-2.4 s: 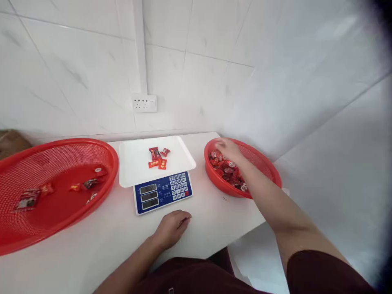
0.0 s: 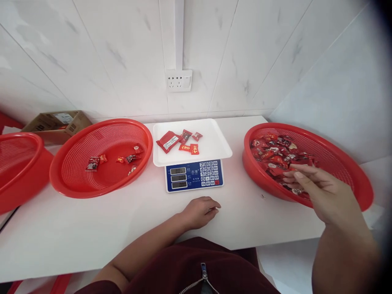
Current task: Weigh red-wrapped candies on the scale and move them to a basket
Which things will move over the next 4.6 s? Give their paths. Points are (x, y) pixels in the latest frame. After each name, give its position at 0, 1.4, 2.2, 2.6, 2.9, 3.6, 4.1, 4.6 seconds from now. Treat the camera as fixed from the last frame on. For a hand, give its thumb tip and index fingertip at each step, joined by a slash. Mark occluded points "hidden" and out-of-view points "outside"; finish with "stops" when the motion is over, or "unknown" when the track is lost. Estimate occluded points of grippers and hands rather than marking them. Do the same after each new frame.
small red candy with yellow print: hidden hidden hidden hidden (265, 145) (187, 144) stops
left hand: (216, 211)/(221, 208) (117, 172)/(114, 166) (211, 216)/(213, 218) (210, 214)/(213, 216) (209, 215)/(213, 216) (210, 217)/(215, 218) (211, 216)/(212, 219) (208, 208)/(212, 210)
right hand: (293, 173)/(289, 165) (299, 179)/(294, 171) (289, 164)/(278, 159) (281, 156)/(274, 159) (282, 142)/(278, 145) (215, 184)/(213, 187) (213, 200)/(210, 211) (212, 207)/(202, 200)

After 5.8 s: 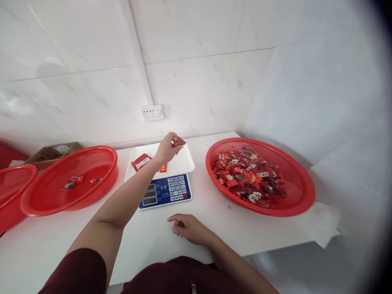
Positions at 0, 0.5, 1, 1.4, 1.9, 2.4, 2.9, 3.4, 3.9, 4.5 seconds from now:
small orange-red candy: hidden hidden hidden (158, 153) (149, 152) stops
left hand: (182, 147)/(179, 140) (229, 168)/(237, 166) (229, 169)/(232, 172) (160, 154)/(162, 151) (137, 168)/(138, 162) (138, 172)/(139, 167) (140, 173)/(142, 167) (159, 151)/(157, 148) (160, 168)/(157, 157) (143, 163)/(140, 154)
right hand: (174, 230)/(167, 223) (177, 228)/(171, 226) (177, 230)/(177, 235) (175, 228)/(168, 224) stops

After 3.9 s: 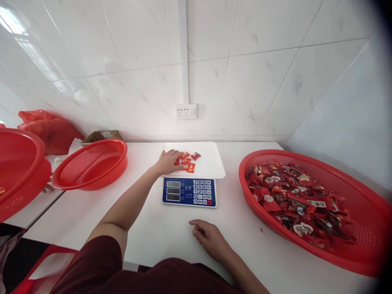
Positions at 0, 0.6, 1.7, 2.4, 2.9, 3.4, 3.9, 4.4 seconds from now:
large red packet with white label: (167, 155) (169, 154) (123, 161) stops
bunch of small red candies: (188, 163) (188, 163) (195, 163) (149, 145) (106, 170) stops
left hand: (187, 166)/(185, 155) (171, 158)/(169, 149) (202, 165)/(198, 162) (150, 131)/(150, 136) (126, 139)/(132, 138) (209, 250)/(219, 254) (206, 235)/(210, 237) (203, 233)/(208, 237)
right hand: (194, 230)/(188, 224) (194, 230)/(188, 224) (194, 230)/(187, 224) (194, 229)/(187, 224) (194, 229)/(186, 223) (263, 191)/(259, 180) (261, 195)/(255, 187) (255, 195)/(245, 179)

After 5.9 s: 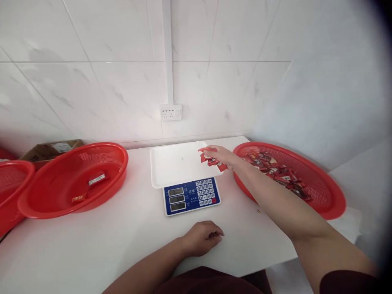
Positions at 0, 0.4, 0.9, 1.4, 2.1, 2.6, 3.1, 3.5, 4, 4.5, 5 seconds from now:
small orange-red candy: (203, 152) (169, 155) stops
red candy with round white logo: (206, 157) (199, 156) (201, 155) (186, 159) (182, 162) stops
red and black wrapped candy: (213, 162) (206, 160) (209, 160) (201, 159) (201, 159) (203, 159) (195, 161) stops
red candy with round white logo: (222, 167) (213, 165) (217, 167) (208, 165) (209, 164) (211, 163) (208, 160) (185, 169) (178, 173) stops
right hand: (203, 151)/(201, 152) (196, 150)/(198, 153) (201, 152)/(202, 152) (194, 147)/(195, 149) (198, 152)/(198, 148) (199, 153)/(198, 146) (202, 154)/(201, 147) (183, 161)/(183, 156) (243, 153)/(238, 149) (253, 184)/(246, 171) (240, 170)/(240, 177)

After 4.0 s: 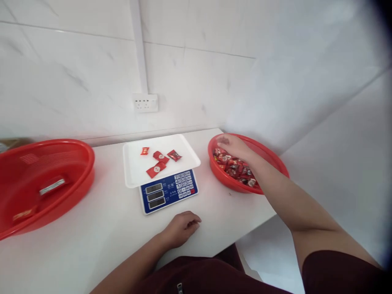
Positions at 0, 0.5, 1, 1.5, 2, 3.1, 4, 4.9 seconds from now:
dark red wrapped candy: hidden hidden hidden hidden hidden (235, 164) (177, 152) (175, 157)
right hand: (218, 145)/(214, 142) (227, 172)/(221, 162) (216, 161)/(216, 167) (228, 152)/(230, 152) (235, 143)/(237, 146) (234, 168)/(230, 162) (178, 151)/(179, 147) (178, 148)/(181, 150)

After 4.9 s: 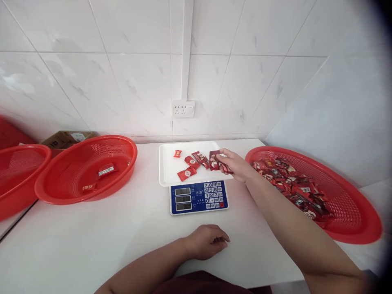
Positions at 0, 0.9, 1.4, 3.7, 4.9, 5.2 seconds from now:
maroon candy with white logo: (215, 159) (222, 234) (216, 220) (184, 163) stops
dark red wrapped candy: (225, 168) (239, 246) (239, 232) hidden hidden hidden
long red candy with white label: hidden hidden hidden hidden (217, 164) (198, 173)
left hand: (227, 247)/(234, 246) (231, 251)/(227, 257) (219, 221)/(214, 237) (232, 250)/(229, 248) (231, 254)/(229, 251) (230, 255)/(229, 250)
right hand: (212, 155)/(215, 157) (217, 229)/(224, 237) (220, 211)/(218, 221) (257, 172)/(253, 179) (224, 163)/(224, 166) (219, 162)/(218, 158)

